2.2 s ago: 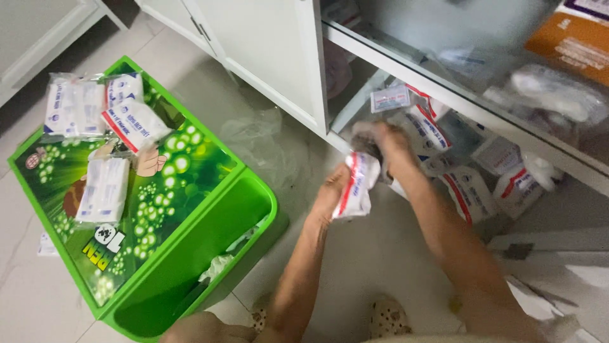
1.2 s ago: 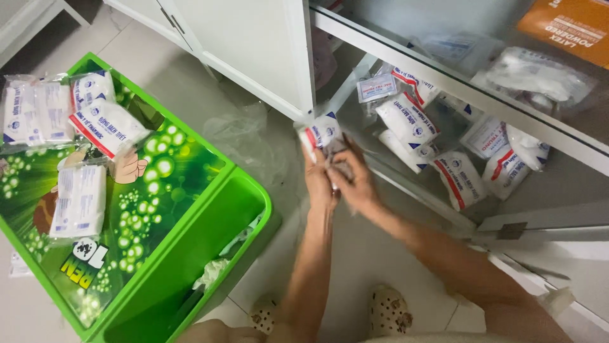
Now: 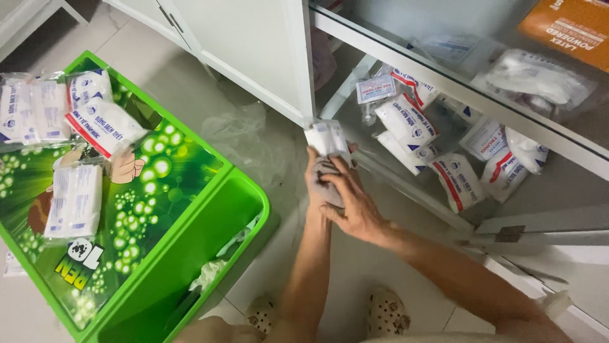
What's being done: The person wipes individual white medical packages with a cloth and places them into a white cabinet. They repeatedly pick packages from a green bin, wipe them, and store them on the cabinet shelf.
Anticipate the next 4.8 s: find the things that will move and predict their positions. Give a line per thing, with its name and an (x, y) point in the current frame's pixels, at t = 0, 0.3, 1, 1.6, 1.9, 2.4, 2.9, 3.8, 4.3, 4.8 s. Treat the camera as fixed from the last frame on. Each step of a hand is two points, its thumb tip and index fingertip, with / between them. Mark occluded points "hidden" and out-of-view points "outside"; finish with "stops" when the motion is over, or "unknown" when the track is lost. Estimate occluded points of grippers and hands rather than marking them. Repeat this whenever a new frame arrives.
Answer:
grey-pink cloth: (325, 183) (339, 144) (357, 160) (359, 179) (392, 166) (404, 174) (427, 123) (335, 138) (307, 151) (325, 151)
white medical package with red stripe: (327, 145) (347, 176) (340, 156) (330, 143) (350, 158) (350, 165) (416, 103) (407, 107) stops
white medical package with red stripe: (105, 128) (105, 128) (105, 128) (105, 128) (105, 128) (105, 128) (105, 128) (105, 128) (99, 125) (249, 139)
left hand: (309, 151)/(342, 144) (339, 162)/(353, 151) (325, 154)/(329, 141) (334, 158)/(328, 144) (346, 159)/(337, 141) (355, 174)/(349, 152) (345, 163)/(335, 148) (224, 134)/(212, 122) (156, 133)/(123, 124) (245, 179)/(233, 121)
right hand: (326, 199)/(329, 173) (340, 153)/(345, 126) (356, 154)/(365, 142) (357, 164)/(364, 150) (403, 137)/(389, 142) (396, 134)/(393, 139) (424, 123)/(434, 104) (336, 152)/(335, 127) (310, 161)/(305, 139) (322, 115)/(311, 101)

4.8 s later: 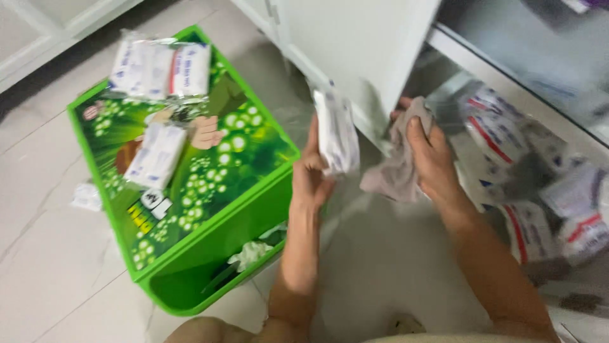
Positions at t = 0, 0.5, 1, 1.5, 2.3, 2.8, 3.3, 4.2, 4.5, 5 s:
grey-pink cloth: (400, 160) (410, 174) (410, 140) (410, 153) (425, 138) (443, 162) (393, 187) (434, 179) (469, 148) (451, 164)
white medical package with red stripe: (336, 131) (375, 155) (407, 194) (388, 174) (408, 186) (408, 188) (372, 161) (411, 188) (435, 179) (419, 185)
left hand: (322, 167)/(318, 113) (352, 153)/(378, 149) (400, 172)/(410, 164) (378, 158)/(394, 150) (394, 166)/(408, 159) (400, 173)/(413, 167) (360, 155)/(368, 143) (396, 169)/(410, 163) (407, 172)/(410, 158) (414, 171)/(403, 147)
right hand: (407, 125)/(398, 109) (360, 194)/(363, 164) (414, 145)/(413, 124) (393, 168)/(396, 145) (434, 136)/(434, 130) (459, 129)/(441, 130) (392, 192)/(399, 167) (434, 156)/(433, 146) (463, 142)/(461, 139) (460, 141)/(456, 124)

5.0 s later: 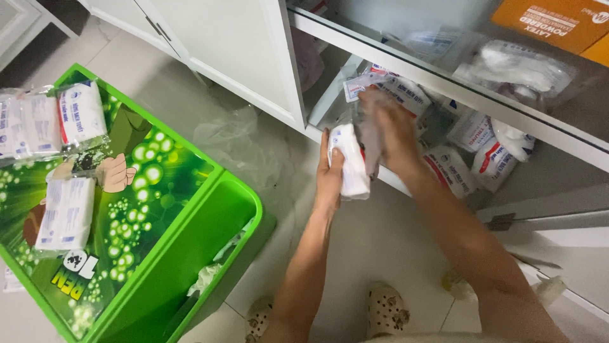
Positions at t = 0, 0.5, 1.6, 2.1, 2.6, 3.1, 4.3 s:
grey-pink cloth: (371, 133) (342, 207) (334, 170) (422, 142) (380, 154) (331, 169) (313, 151)
white medical package with red stripe: (349, 161) (317, 151) (327, 146) (421, 101) (419, 116) stops
white medical package with red stripe: (66, 213) (66, 213) (66, 213) (66, 213) (66, 213) (27, 253) (295, 174)
left hand: (341, 149)/(327, 128) (298, 143)/(300, 129) (319, 156)/(327, 146) (348, 145)/(339, 129) (306, 145)/(301, 130) (103, 190)/(57, 180) (275, 155)/(305, 148)
right hand: (372, 109)/(365, 93) (334, 194)/(321, 172) (340, 178)/(342, 154) (437, 111)/(443, 110) (427, 116)/(434, 108) (317, 151)/(310, 137) (313, 135)/(317, 104)

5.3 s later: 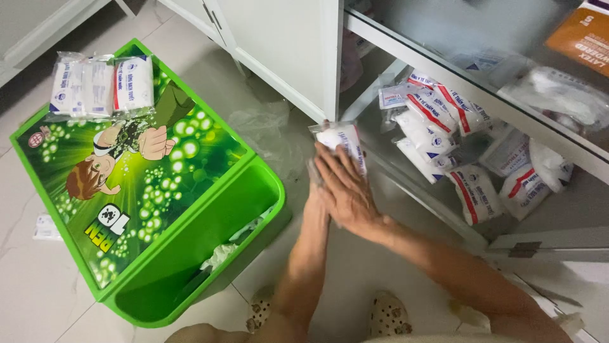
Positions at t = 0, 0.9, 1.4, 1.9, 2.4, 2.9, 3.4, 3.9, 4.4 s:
grey-pink cloth: (319, 171) (375, 177) (388, 147) (376, 190) (400, 147) (377, 137) (370, 186) (387, 159) (357, 209)
white medical package with red stripe: (343, 154) (344, 161) (362, 165) (357, 151) (367, 143) (380, 186) (351, 156) (367, 165) (358, 150)
left hand: (318, 155)/(341, 143) (320, 146)/(339, 143) (339, 149)/(352, 137) (329, 151)/(323, 132) (332, 143)/(336, 138) (362, 163)/(379, 152) (330, 148)/(337, 131) (354, 154)/(363, 145) (328, 150)/(330, 134)
right hand: (322, 187)/(322, 158) (376, 147)/(367, 152) (385, 135)/(376, 147) (387, 153)/(375, 150) (381, 160)/(392, 141) (366, 147)/(377, 119) (368, 169)/(374, 150) (390, 138)/(381, 152) (374, 171)/(358, 174)

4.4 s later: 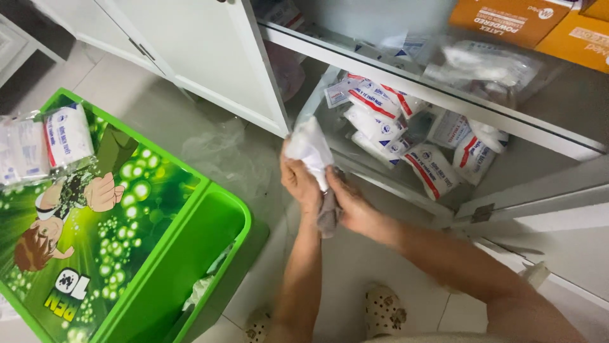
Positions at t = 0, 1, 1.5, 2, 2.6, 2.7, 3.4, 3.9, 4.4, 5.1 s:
grey-pink cloth: (328, 208) hidden hidden hidden (394, 111) (389, 111) (229, 163) (264, 141) (323, 143) (352, 132)
white medical package with red stripe: (68, 135) (68, 135) (68, 135) (68, 135) (72, 143) (75, 139) (114, 133) (236, 124) (315, 151) (361, 181)
left hand: (285, 157)/(284, 140) (303, 156)/(305, 145) (221, 128)/(216, 119) (113, 152)/(92, 150) (109, 165)/(111, 164) (105, 155)/(108, 157) (144, 149)/(86, 128) (263, 161)/(216, 105) (294, 152)/(316, 146) (344, 170)/(357, 161)
right hand: (336, 167)/(324, 173) (475, 87)/(478, 89) unknown

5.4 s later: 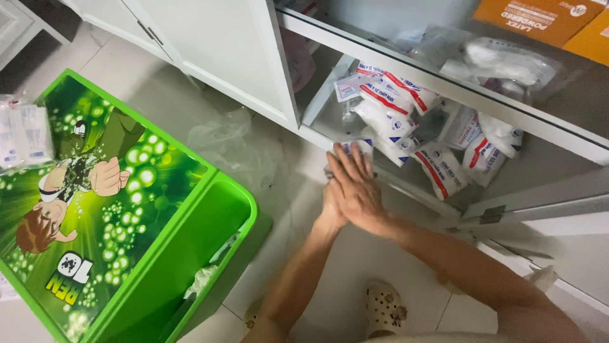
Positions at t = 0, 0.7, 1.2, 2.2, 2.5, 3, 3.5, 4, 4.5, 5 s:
grey-pink cloth: (331, 171) (393, 161) (374, 199) (388, 170) (367, 186) (356, 214) (380, 185) (373, 188) (380, 173) (374, 174)
white medical package with red stripe: (354, 164) (367, 179) (350, 167) (377, 192) (348, 162) (337, 159) (341, 162) (346, 134) (338, 106) (351, 105)
left hand: (337, 169)/(354, 156) (346, 168)/(363, 167) (330, 162)/(347, 155) (372, 188)/(362, 163) (344, 161)/(342, 148) (330, 165)/(327, 158) (343, 169)/(343, 165) (351, 161)/(339, 146) (338, 126)/(327, 109) (342, 132)/(339, 122)
right hand: (331, 183)/(333, 153) (392, 114)/(376, 122) (358, 167)/(362, 154) (383, 125)/(370, 137) (370, 149)/(360, 157) (357, 183)/(350, 186) (388, 147)/(378, 148) (362, 158)/(368, 150) (369, 159)/(376, 151) (362, 160)/(369, 150)

